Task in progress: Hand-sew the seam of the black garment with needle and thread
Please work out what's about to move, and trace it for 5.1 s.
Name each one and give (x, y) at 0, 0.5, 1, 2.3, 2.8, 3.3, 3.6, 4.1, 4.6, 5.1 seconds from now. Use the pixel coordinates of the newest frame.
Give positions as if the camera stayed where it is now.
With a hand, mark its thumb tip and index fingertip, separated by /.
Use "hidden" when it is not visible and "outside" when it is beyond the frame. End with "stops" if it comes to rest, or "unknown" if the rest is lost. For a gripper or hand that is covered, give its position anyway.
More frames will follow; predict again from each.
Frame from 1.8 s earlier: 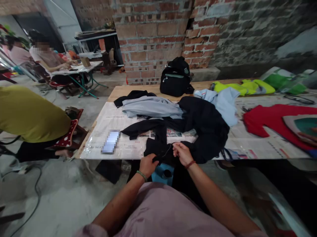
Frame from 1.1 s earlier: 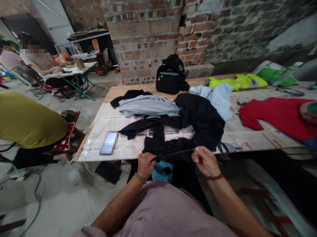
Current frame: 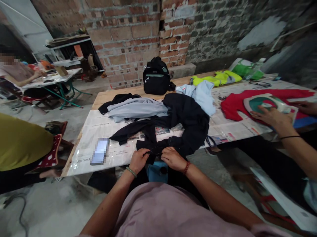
sewing needle with thread: (161, 153) (174, 144) (173, 145) (174, 145) (177, 140) (161, 161) (160, 159) (160, 158) (158, 156) hidden
left hand: (147, 154)/(151, 151) (152, 151)/(151, 149) (146, 154)/(147, 147) (157, 149)/(156, 151) (155, 152)/(155, 151) (153, 156)/(157, 155) (155, 158)/(158, 157) (156, 159)/(159, 157) (156, 157)/(158, 155) (142, 138)/(143, 135)
right hand: (163, 157)/(162, 161) (175, 148)/(177, 151) (174, 147)/(174, 150) (174, 148)/(174, 151) (179, 143)/(176, 144) (162, 164)/(160, 166) (162, 162)/(161, 165) (162, 161)/(159, 161) (160, 158)/(159, 161) (160, 152)/(158, 153)

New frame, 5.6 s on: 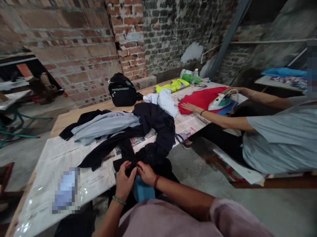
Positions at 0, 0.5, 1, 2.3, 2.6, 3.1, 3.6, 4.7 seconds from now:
sewing needle with thread: hidden hidden hidden (131, 167) (128, 167) (128, 166) (129, 168) (138, 139)
left hand: (134, 169)/(130, 161) (134, 167)/(135, 163) (132, 170)/(134, 166) (130, 173)/(134, 168) (128, 171)/(131, 165) (129, 171)/(131, 166) stops
right hand: (137, 168)/(134, 169) (138, 168)/(135, 170) (135, 174)/(135, 176) (131, 165)/(131, 166) (129, 165)/(129, 166) (128, 161)/(129, 162) (127, 163)/(128, 163) (137, 141)/(137, 141)

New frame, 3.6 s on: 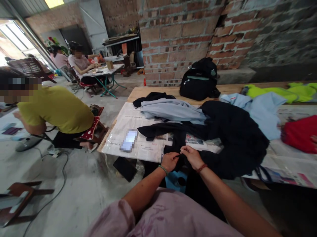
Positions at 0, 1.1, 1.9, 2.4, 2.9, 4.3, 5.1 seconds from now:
black garment: (229, 147) (235, 150) (237, 154) (236, 155) (236, 155) (239, 155) (240, 155)
sewing needle with thread: (180, 154) (210, 136) (196, 162) (188, 169) (186, 170) (185, 164) (193, 162)
left hand: (177, 157)/(181, 155) (179, 158)/(180, 155) (179, 167)/(184, 167) (180, 172)/(183, 173) (179, 173)/(183, 173) (182, 167)/(185, 167) (188, 167)/(193, 168)
right hand: (181, 149)/(180, 150) (208, 137)/(206, 136) (201, 167)/(194, 161) (193, 171)/(187, 170) (191, 172)/(185, 173) (189, 165)/(185, 166) (192, 159)/(194, 162)

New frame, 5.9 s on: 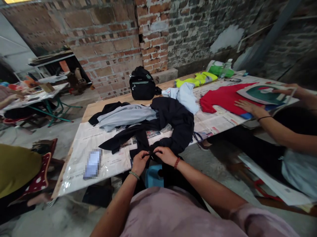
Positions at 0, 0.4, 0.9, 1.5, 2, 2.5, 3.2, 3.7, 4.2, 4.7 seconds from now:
sewing needle with thread: (154, 153) (156, 148) hidden hidden hidden hidden (157, 135) (158, 156) (159, 154) (149, 164)
left hand: (149, 156)/(150, 155) (152, 154)/(150, 153) (152, 156)/(151, 155) (150, 154)/(148, 154) (149, 154)/(149, 153) (150, 156)/(151, 155) (151, 157)/(151, 157) (145, 160)/(147, 158) (143, 160)/(142, 159) (145, 161)/(144, 158)
right hand: (156, 153)/(153, 153) (157, 149)/(155, 147) (154, 160)/(153, 155) (150, 152)/(149, 153) (149, 154)/(147, 154) (149, 152)/(146, 154) (159, 138)/(157, 137) (160, 158)/(159, 161) (162, 155)/(160, 158) (151, 165)/(149, 167)

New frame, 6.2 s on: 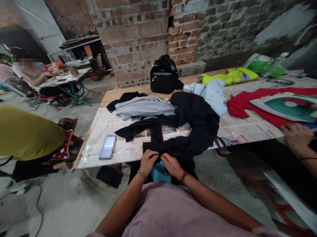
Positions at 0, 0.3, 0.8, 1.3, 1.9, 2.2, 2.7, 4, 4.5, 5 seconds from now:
sewing needle with thread: (160, 156) (160, 155) (160, 155) (161, 156) (163, 160) (164, 161) (171, 149) (161, 153) (166, 148) (170, 141)
left hand: (157, 155)/(159, 154) (158, 155)/(159, 154) (158, 156)/(160, 154) (159, 158)/(162, 157) (159, 160)/(163, 160) (161, 162)/(164, 162) (161, 162)/(165, 162) (159, 158)/(162, 156) (160, 160)/(162, 160) (157, 162)/(158, 161)
right hand: (162, 158)/(160, 160) (161, 157)/(159, 160) (162, 156)/(161, 159) (162, 156)/(162, 159) (163, 159)/(163, 160) (163, 159)/(163, 160) (176, 152)/(171, 150) (162, 150)/(163, 151) (166, 144)/(167, 144) (172, 137)/(171, 136)

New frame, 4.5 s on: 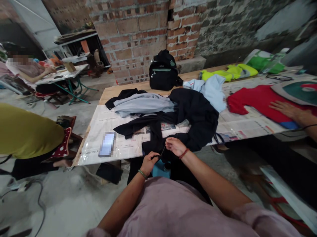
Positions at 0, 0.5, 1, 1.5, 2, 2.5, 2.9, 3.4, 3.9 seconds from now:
sewing needle with thread: (165, 145) (169, 138) (163, 151) (160, 156) (159, 158) (157, 158) (159, 153) (164, 148) (164, 161)
left hand: (159, 157)/(161, 156) (156, 158)/(157, 157) (155, 163)/(158, 162) (155, 163)/(158, 163) (156, 164)/(159, 163) (155, 162)/(158, 162) (157, 163)/(160, 162) (155, 158)/(157, 157) (161, 161)/(163, 161)
right hand: (164, 141)/(166, 141) (170, 134)/(169, 133) (165, 152)/(163, 153) (163, 157)/(161, 160) (163, 159)/(163, 163) (162, 161)/(162, 164) (161, 155)/(157, 151) (165, 150)/(162, 146) (163, 160)/(163, 165)

